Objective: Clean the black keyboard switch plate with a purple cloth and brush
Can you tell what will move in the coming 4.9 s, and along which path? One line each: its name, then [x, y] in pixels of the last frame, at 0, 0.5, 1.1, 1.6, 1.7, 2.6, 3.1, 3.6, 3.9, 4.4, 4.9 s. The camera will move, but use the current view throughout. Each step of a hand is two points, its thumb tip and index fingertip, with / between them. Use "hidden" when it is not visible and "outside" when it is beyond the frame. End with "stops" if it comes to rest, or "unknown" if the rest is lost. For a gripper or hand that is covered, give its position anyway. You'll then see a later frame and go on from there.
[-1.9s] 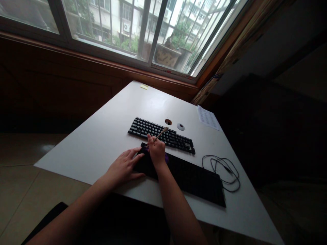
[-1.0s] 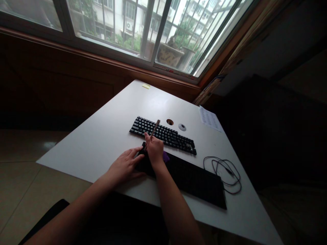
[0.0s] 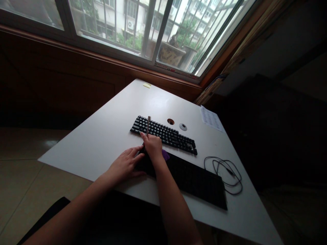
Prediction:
beige long-handled brush: [148, 130] [159, 130] [173, 137] [192, 155] [200, 159] [242, 214] [215, 192] [197, 173] [194, 168] [196, 173] [190, 166]
purple cloth: [165, 155] [167, 156] [162, 149] [177, 158] [183, 163] [212, 178] [212, 178] [212, 178] [200, 178] [199, 187] [198, 188]
left hand: [144, 174]/[146, 155] [144, 173]/[146, 157] [144, 172]/[146, 157] [144, 172]/[145, 157] [144, 172]/[145, 157] [146, 172]/[147, 156] [150, 166]/[150, 150] [151, 174]/[154, 152] [151, 174]/[155, 153] [151, 174]/[157, 156] [152, 174]/[156, 157]
right hand: [143, 132]/[144, 142] [152, 131]/[151, 139] [163, 139]/[163, 149] [180, 153]/[180, 162] [186, 156]/[185, 165] [225, 194]/[221, 192] [199, 181]/[196, 181] [184, 168]/[183, 171] [184, 163]/[182, 171] [186, 167]/[183, 173] [182, 164]/[180, 171]

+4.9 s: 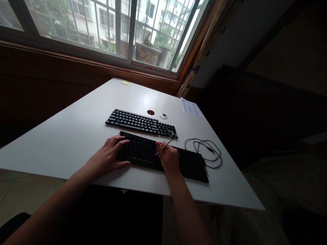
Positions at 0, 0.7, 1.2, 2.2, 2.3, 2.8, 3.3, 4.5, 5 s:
purple cloth: [159, 151] [156, 152] [156, 151] [154, 150] [155, 150] [154, 151] [152, 151] [150, 153] [149, 154]

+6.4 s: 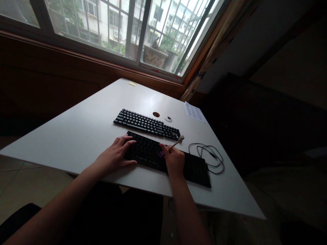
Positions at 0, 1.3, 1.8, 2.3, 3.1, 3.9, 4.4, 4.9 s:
beige long-handled brush: [172, 146] [173, 147] [169, 142] [169, 145] [168, 140] stops

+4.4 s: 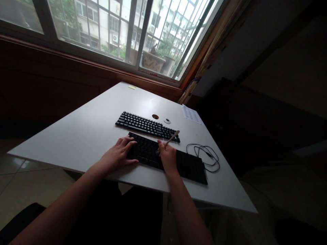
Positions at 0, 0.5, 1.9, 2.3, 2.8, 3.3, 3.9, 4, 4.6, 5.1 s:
beige long-handled brush: [169, 141] [169, 140] [170, 141] [168, 141] [155, 139] [157, 139] [157, 136] [157, 137] [162, 140] [160, 140]
purple cloth: [158, 152] [159, 152] [159, 152] [158, 151] [168, 146] [168, 146] [167, 146] [167, 147] hidden hidden
left hand: [137, 160]/[138, 143] [137, 160]/[138, 144] [127, 146]/[135, 138] stops
right hand: [160, 140]/[159, 151] [159, 140]/[159, 151] [160, 141]/[160, 153] [157, 139]/[158, 151] [148, 138]/[152, 150] [148, 139]/[151, 150] [150, 136]/[151, 149] [150, 136]/[150, 149] [153, 137]/[152, 149] [150, 138]/[151, 150]

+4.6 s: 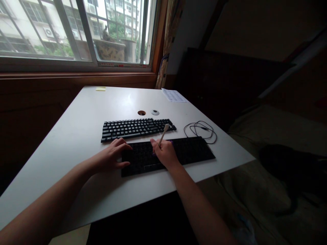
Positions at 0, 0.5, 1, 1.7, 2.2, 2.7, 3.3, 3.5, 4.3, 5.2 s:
beige long-handled brush: [161, 139] [159, 139] [158, 139] [154, 133] [162, 136] [162, 135] [162, 137] [162, 137] [163, 134] [162, 134]
purple cloth: hidden hidden [169, 143] [162, 146] [157, 148] [156, 148] stops
right hand: [151, 140]/[155, 152] [148, 142]/[155, 154] [148, 142]/[151, 152] [144, 140]/[154, 148] [152, 139]/[157, 146] [151, 139]/[160, 148] [150, 141]/[159, 148] [149, 141]/[158, 148] [152, 135]/[158, 146] [150, 136]/[155, 145]

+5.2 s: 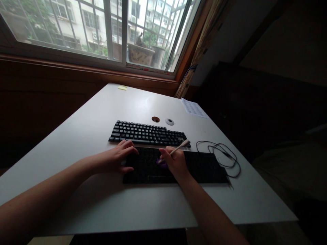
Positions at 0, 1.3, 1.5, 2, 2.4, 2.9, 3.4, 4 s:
beige long-handled brush: [174, 150] [170, 153] [168, 153] [169, 154] [169, 152] [169, 153] [169, 153] [164, 150]
purple cloth: [162, 163] [158, 163] [157, 164] [157, 163] [158, 164] [159, 165] [155, 164] [153, 162]
right hand: [161, 149]/[163, 160] [154, 153]/[161, 164] [153, 154]/[162, 165] [154, 154]/[162, 166] [155, 152]/[160, 162] [154, 155]/[157, 161] [153, 155]/[155, 161] [149, 151]/[158, 161]

